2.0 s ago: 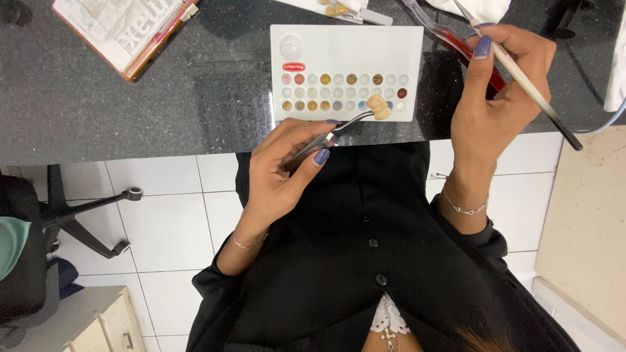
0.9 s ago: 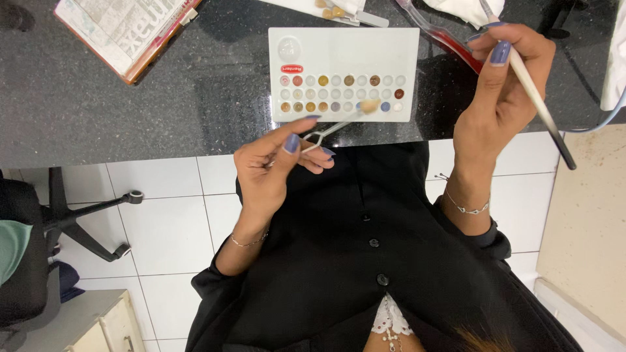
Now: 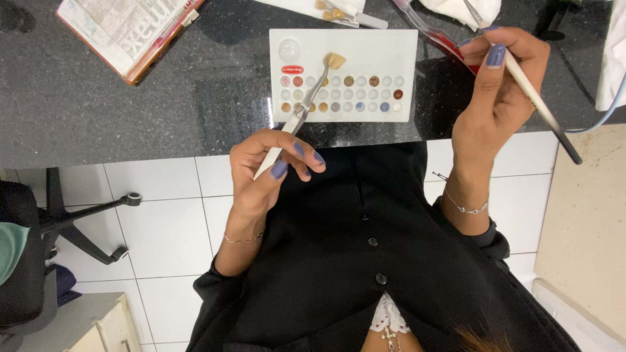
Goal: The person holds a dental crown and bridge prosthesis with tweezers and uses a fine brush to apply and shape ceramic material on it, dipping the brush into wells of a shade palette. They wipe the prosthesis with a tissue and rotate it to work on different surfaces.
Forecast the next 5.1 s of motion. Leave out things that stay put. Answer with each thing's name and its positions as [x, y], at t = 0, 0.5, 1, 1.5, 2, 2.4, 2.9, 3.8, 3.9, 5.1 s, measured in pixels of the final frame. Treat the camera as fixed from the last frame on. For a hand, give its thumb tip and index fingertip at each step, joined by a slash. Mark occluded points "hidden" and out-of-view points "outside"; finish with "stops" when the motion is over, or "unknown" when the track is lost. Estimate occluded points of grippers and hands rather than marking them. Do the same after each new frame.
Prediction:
metal tweezers: [295, 121] [220, 125] [233, 157] [226, 141] [293, 129] [272, 134] [266, 156] [221, 95] [236, 97] [227, 95]
ceramic dental bridge: [335, 61] [186, 31] [258, 81] [295, 97] [371, 120] [346, 118] [342, 148] [296, 135] [307, 145] [297, 140]
fine white-handled brush: [522, 80] [494, 86] [510, 85] [488, 85] [470, 96] [465, 103] [469, 108] [476, 83] [465, 78] [454, 103]
white shade palette with wells: [342, 75] [342, 75] [342, 75] [342, 75] [346, 75] [342, 75] [348, 88] stops
left hand: [284, 161]/[298, 149] [292, 183]/[259, 172] [230, 216]/[234, 194] [188, 173]/[208, 136] [256, 135]/[293, 122] [235, 143]/[268, 125] [226, 162]/[265, 149] [172, 79]/[223, 93] [187, 78]/[241, 99] [169, 73]/[232, 98]
right hand: [493, 54]/[490, 39] [467, 46]/[462, 41] [478, 49]/[465, 38] [475, 51]/[489, 39] [452, 82]/[460, 58] [447, 89]/[454, 62] [455, 81]/[467, 69] [405, 90]/[395, 81] [400, 83]/[412, 69] [423, 100]/[416, 87]

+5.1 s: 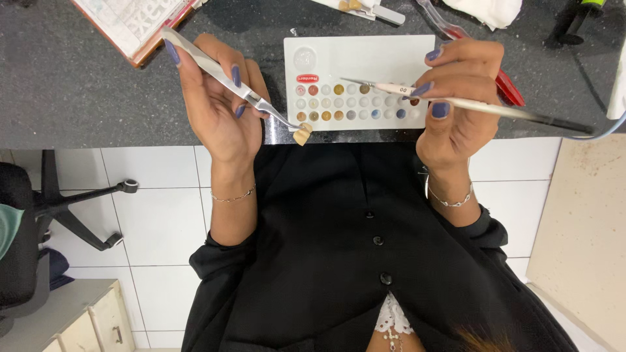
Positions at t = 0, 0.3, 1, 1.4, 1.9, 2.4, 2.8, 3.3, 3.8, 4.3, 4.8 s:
metal tweezers: [233, 84] [234, 83] [240, 80] [240, 80] [241, 80] [236, 81] [236, 80] [237, 82] [237, 81] [222, 83] [206, 90]
ceramic dental bridge: [302, 134] [305, 132] [310, 130] [311, 128] [311, 127] [309, 126] [309, 127] [309, 128] [310, 127] [288, 140] [256, 151]
fine white-handled brush: [465, 104] [471, 114] [482, 121] [467, 96] [535, 60] [497, 106] [464, 95] [402, 101] [428, 115] [442, 100] [472, 83]
left hand: [174, 58]/[237, 87] [189, 57]/[240, 86] [196, 54]/[244, 83] [195, 55]/[244, 85] [195, 57]/[244, 84] [193, 55]/[241, 82] [193, 56]/[242, 83] [193, 56]/[242, 83] [193, 55]/[241, 82] [171, 53]/[224, 91] [166, 46]/[202, 90]
right hand: [434, 99]/[426, 86] [434, 116]/[419, 100] [433, 127]/[417, 112] [440, 91]/[433, 75] [528, 76]/[524, 52] [495, 110]/[481, 94] [438, 81]/[454, 76] [379, 95]/[381, 84] [369, 117]/[376, 101] [407, 98]/[404, 86] [451, 78]/[448, 63]

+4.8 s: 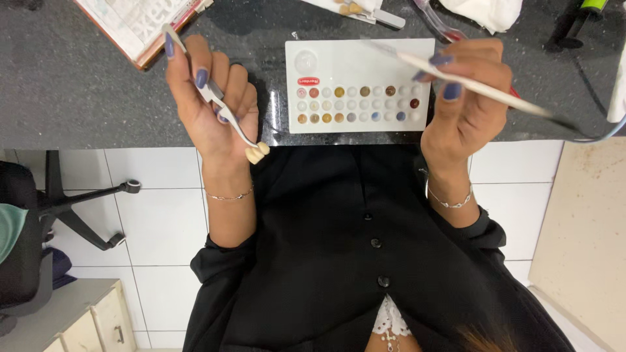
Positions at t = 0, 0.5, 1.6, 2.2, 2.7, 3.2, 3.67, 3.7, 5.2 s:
fine white-handled brush: [472, 86] [472, 82] [511, 94] [516, 99] [515, 95] [496, 74] [477, 69] [488, 75] [510, 125]
right hand: [451, 81]/[448, 65] [442, 67]/[450, 60] [435, 99]/[434, 89] [444, 105]/[434, 94] [490, 89]/[471, 77] [493, 76]/[511, 44] [466, 78]/[473, 58] [471, 76]/[477, 61] [445, 110]/[439, 100]

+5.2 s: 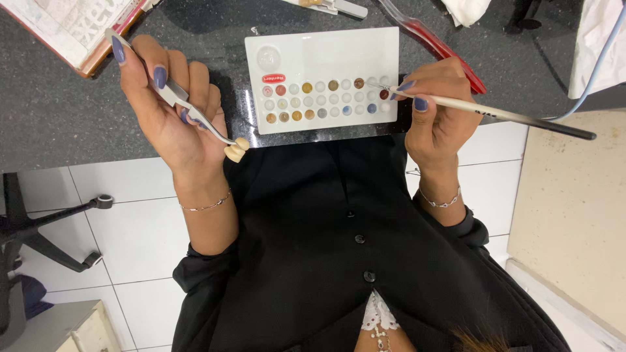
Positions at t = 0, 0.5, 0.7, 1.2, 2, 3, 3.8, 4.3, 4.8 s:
metal tweezers: [170, 92] [172, 93] [174, 92] [215, 81] [229, 82] [225, 83] [227, 83] [225, 77] [202, 86]
ceramic dental bridge: [237, 150] [240, 150] [243, 148] [297, 122] [305, 123] [302, 123] [305, 122] [308, 105] [295, 107]
fine white-handled brush: [479, 109] [477, 109] [481, 109] [485, 108] [444, 159] [450, 148] [552, 13] hidden hidden
left hand: [117, 59]/[165, 95] [118, 58]/[168, 96] [119, 59]/[169, 95] [174, 62]/[222, 78] [194, 61]/[237, 72] [188, 62]/[233, 77] [190, 63]/[233, 81] [184, 59]/[230, 74] [156, 70]/[206, 79]
right hand: [417, 98]/[410, 88] [416, 97]/[410, 86] [419, 99]/[412, 87] [451, 106]/[442, 100] [385, 169]/[378, 148] [401, 157]/[391, 140] [513, 5]/[513, 2] unknown

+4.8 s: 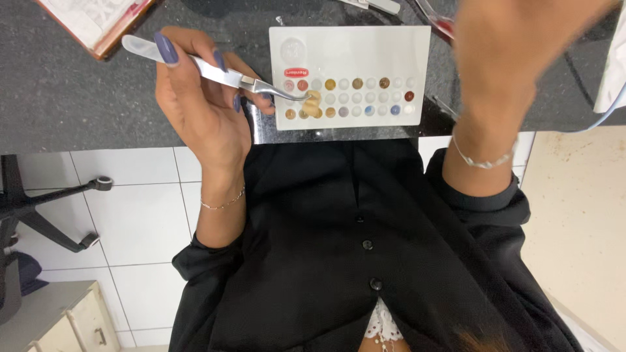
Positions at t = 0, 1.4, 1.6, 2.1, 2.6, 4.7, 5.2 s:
metal tweezers: [217, 74] [214, 72] [222, 76] [285, 100] [281, 104] [211, 76] [214, 77]
ceramic dental bridge: [311, 103] [315, 85] [324, 83] [381, 104] [379, 105] [311, 76] [311, 83]
fine white-handled brush: hidden hidden [503, 25] [476, 53] [474, 58] hidden hidden
crumpled white tissue: hidden hidden hidden [401, 68] [398, 76] hidden [486, 22]
left hand: [171, 55]/[221, 67] [167, 67]/[221, 70] [183, 74]/[235, 74] [242, 103]/[291, 89] [243, 108]/[288, 94] [161, 74]/[212, 74] [164, 70]/[216, 74]
right hand: outside/[538, 11] [500, 20]/[519, 2] [488, 19]/[503, 4] [414, 99]/[450, 97] [400, 110]/[435, 106] unknown

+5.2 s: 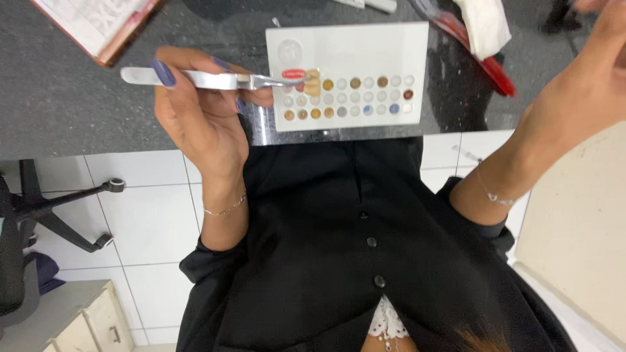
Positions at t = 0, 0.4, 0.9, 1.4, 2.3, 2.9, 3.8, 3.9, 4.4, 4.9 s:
metal tweezers: [216, 80] [218, 81] [200, 70] [203, 71] [204, 69] [206, 69] [209, 80] [216, 89] [225, 107] [216, 112]
ceramic dental bridge: [312, 83] [314, 84] [293, 75] [291, 85] [295, 89] [295, 92] [296, 121] [299, 132] [289, 167] [277, 174]
fine white-handled brush: hidden [576, 35] [397, 95] [489, 73] [413, 138] [431, 117] [470, 119] [480, 129] [450, 112] [477, 126]
left hand: [167, 75]/[218, 77] [170, 76]/[220, 81] [144, 66]/[198, 72] [141, 62]/[198, 74] [142, 59]/[204, 74] [147, 55]/[208, 73] [153, 56]/[210, 79] [158, 59]/[213, 83] [181, 64]/[230, 105] [171, 62]/[216, 106]
right hand: [618, 4]/[596, 3] [568, 27]/[559, 16] [403, 110]/[394, 77] [482, 71]/[494, 39] [364, 125]/[368, 110] [358, 116]/[367, 103] [398, 122]/[393, 104] [415, 127]/[410, 108] [429, 113]/[426, 84] [435, 122]/[428, 101]

